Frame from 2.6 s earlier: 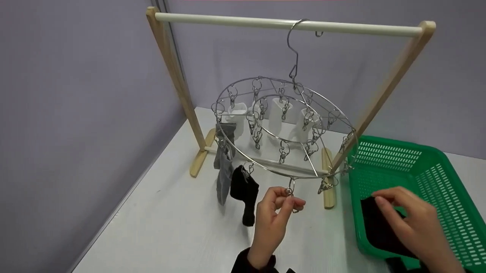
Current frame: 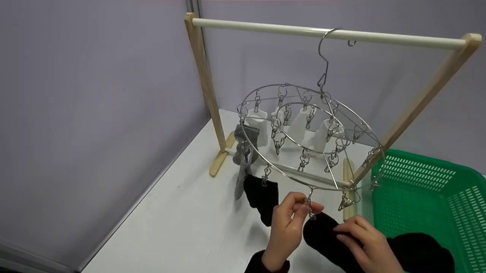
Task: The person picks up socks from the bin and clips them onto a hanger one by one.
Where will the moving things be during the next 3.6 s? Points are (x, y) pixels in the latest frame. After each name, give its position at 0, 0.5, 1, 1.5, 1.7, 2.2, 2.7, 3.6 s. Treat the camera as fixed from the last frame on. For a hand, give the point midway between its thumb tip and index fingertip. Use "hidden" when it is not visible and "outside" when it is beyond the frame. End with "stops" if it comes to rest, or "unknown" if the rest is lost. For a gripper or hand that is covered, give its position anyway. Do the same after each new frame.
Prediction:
black sock: (327, 237) (313, 229) (312, 230) (318, 227) (312, 229) (304, 218) stops
left hand: (310, 205) (313, 200) (315, 206) (313, 201) (309, 200) (295, 192) (306, 203) (319, 200)
right hand: (336, 235) (320, 219) (317, 219) (347, 210) (341, 209) (334, 209) (325, 214) (307, 222)

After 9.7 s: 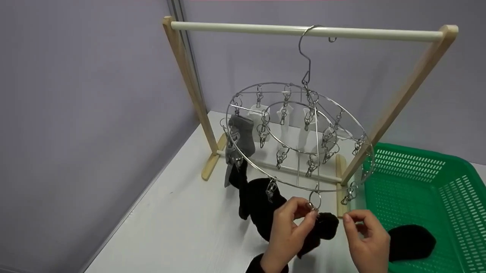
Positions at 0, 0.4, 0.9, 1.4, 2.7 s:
black sock: (322, 230) (314, 227) (297, 210) stops
left hand: (313, 211) (306, 208) (288, 197) (308, 212) unknown
right hand: (343, 215) (331, 208) (324, 212) (316, 218) unknown

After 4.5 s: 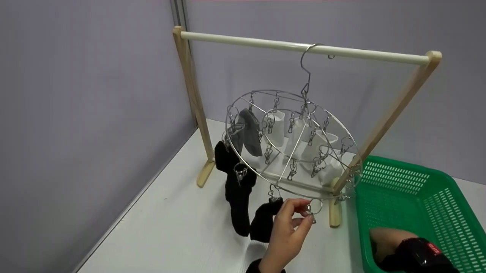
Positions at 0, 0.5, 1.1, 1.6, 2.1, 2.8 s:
black sock: (388, 262) (389, 238) (379, 229) (347, 247) (317, 249) (317, 247)
right hand: (385, 259) (381, 227) (382, 216) (347, 238) (330, 230) (324, 226)

